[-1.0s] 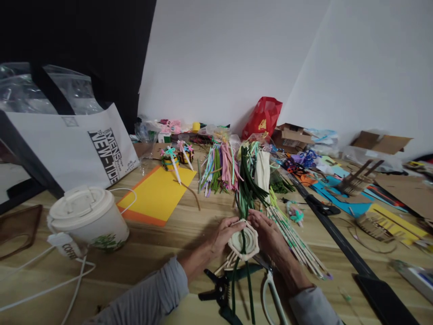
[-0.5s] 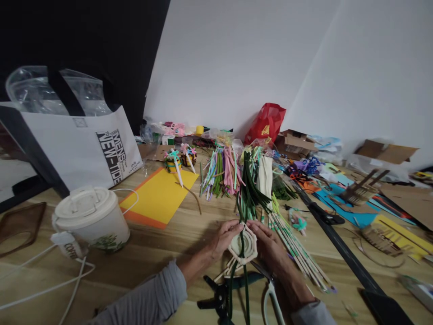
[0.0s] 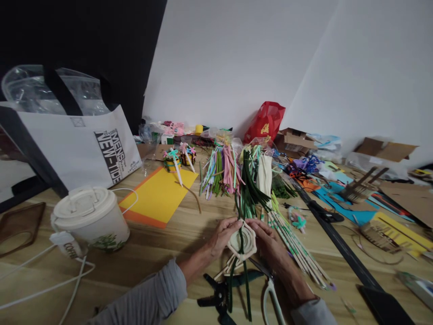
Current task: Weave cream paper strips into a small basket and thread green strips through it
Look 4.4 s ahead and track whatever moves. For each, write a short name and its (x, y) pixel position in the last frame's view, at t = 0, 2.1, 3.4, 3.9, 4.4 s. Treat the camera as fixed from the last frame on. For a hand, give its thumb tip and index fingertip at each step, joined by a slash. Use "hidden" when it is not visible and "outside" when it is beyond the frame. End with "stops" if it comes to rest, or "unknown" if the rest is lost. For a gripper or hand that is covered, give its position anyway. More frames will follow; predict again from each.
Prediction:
small cream woven basket: (242, 242) (225, 209) (231, 216) (236, 227) (242, 239)
pair of dark green strips: (240, 255) (227, 210) (233, 218) (240, 232) (239, 249)
left hand: (243, 223)/(246, 224) (223, 205)/(222, 201) (220, 203)/(228, 202) unknown
right hand: (252, 226)/(247, 223) (257, 226)/(258, 234) (259, 223)/(252, 230) (244, 246)/(238, 255) (255, 230)/(251, 229)

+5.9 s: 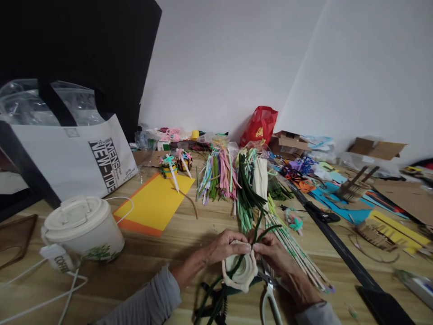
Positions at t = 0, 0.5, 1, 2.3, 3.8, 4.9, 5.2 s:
small cream woven basket: (239, 269) (237, 259) (235, 257) (236, 265) (228, 261) (222, 264) (223, 259)
pair of dark green strips: (235, 267) (233, 261) (230, 258) (219, 276) (222, 260) (216, 259) (216, 256)
left hand: (252, 251)/(250, 255) (249, 244)/(244, 241) (245, 242)/(239, 239) (245, 248)/(242, 245) (240, 244)/(237, 240) (238, 262)/(240, 252) (236, 254)/(238, 248)
right hand: (253, 247)/(253, 248) (250, 241)/(252, 245) (249, 241)/(246, 239) (246, 241)/(249, 247) (248, 247)/(238, 241) (245, 257)/(236, 257) (247, 254)/(239, 255)

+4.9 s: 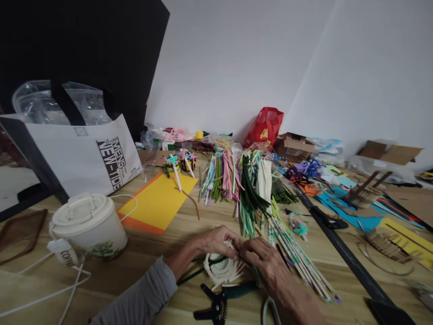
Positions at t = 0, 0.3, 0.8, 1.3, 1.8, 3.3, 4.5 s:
small cream woven basket: (223, 266) (224, 262) (233, 252) (238, 245) (231, 258) (228, 259) hidden
pair of dark green strips: (216, 261) (217, 258) (243, 245) (257, 239) (224, 256) (221, 256) (257, 237)
left hand: (239, 266)/(241, 255) (238, 257)/(239, 251) (243, 246)/(246, 248) (246, 244)/(250, 241) (246, 245)/(246, 239) (245, 246)/(240, 244) (242, 246)/(248, 249)
right hand: (247, 261)/(237, 260) (249, 257)/(240, 258) (251, 246)/(249, 248) (252, 241)/(255, 249) (255, 246)/(251, 237) (255, 246)/(246, 240) (248, 241)/(252, 254)

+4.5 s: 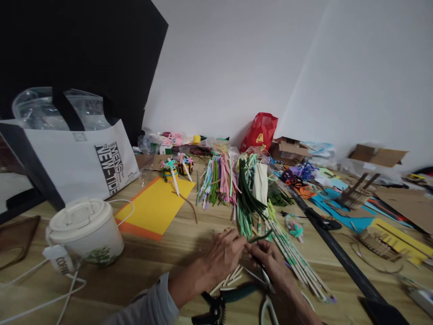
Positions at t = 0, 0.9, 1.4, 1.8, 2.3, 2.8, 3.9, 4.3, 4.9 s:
small cream woven basket: hidden (227, 270) (230, 256) (231, 246) (223, 260) (224, 258) (226, 263) (226, 260) (228, 267)
pair of dark green strips: (254, 239) (222, 267) (249, 237) (246, 238) (215, 259) (214, 264) (224, 266) stops
left hand: (240, 249)/(246, 251) (246, 259)/(246, 255) (241, 247)/(243, 250) (240, 243)/(243, 245) (238, 245)/(236, 245) (237, 241)/(236, 242) (239, 242)/(238, 245) (236, 237)/(237, 243) (240, 245)/(238, 251)
right hand: (245, 243)/(250, 256) (251, 258)/(251, 255) (246, 244)/(250, 251) (245, 240)/(248, 243) (246, 242)/(240, 239) (245, 242)/(239, 243) (245, 239)/(241, 236) (250, 231)/(252, 220) (239, 238)/(242, 247)

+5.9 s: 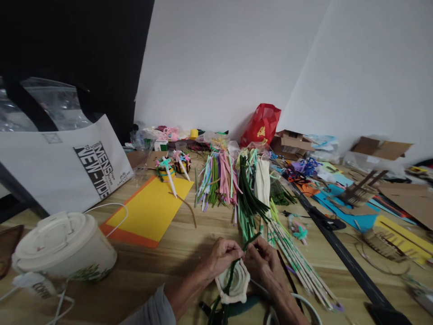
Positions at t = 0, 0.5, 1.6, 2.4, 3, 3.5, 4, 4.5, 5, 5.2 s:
small cream woven basket: (233, 281) (235, 285) (227, 282) (228, 286) (223, 296) (224, 297) (236, 289) (231, 284) (228, 286) (229, 290)
pair of dark green strips: (230, 280) (231, 284) (221, 280) (225, 285) (220, 291) (220, 292) (232, 289) (227, 285) (222, 284) (223, 289)
left hand: (244, 254)/(243, 262) (246, 255)/(244, 264) (245, 259)/(242, 264) (247, 256)/(243, 265) (249, 275)/(247, 285) (251, 272)/(248, 284) (250, 253)/(247, 270) (248, 249)/(245, 264) (249, 255)/(246, 269) (246, 256)/(245, 271)
right hand: (247, 244)/(252, 257) (249, 251)/(253, 259) (248, 255)/(246, 261) (254, 245)/(251, 259) (255, 276)/(251, 271) (256, 273)/(250, 270) (249, 249)/(251, 258) (250, 250)/(249, 251) (250, 252)/(249, 259) (250, 254)/(252, 264)

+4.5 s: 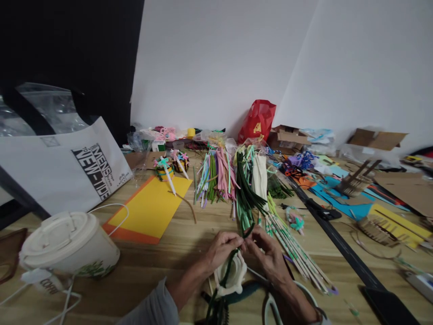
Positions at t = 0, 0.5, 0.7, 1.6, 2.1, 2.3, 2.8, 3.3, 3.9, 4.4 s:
small cream woven basket: (230, 273) (226, 274) (228, 278) (224, 269) (219, 269) (218, 269) (221, 277) stops
pair of dark green strips: (226, 274) (221, 274) (222, 278) (217, 270) (202, 281) (201, 280) (212, 275) (249, 236) (202, 284) (209, 277)
right hand: (247, 241)/(247, 242) (247, 243)/(247, 249) (248, 244)/(250, 254) (250, 240)/(249, 242) (247, 246)/(242, 243) (248, 246)/(242, 243) (247, 250)/(237, 249) (244, 239)/(251, 247) (248, 243)/(244, 236) (247, 245)/(245, 249)

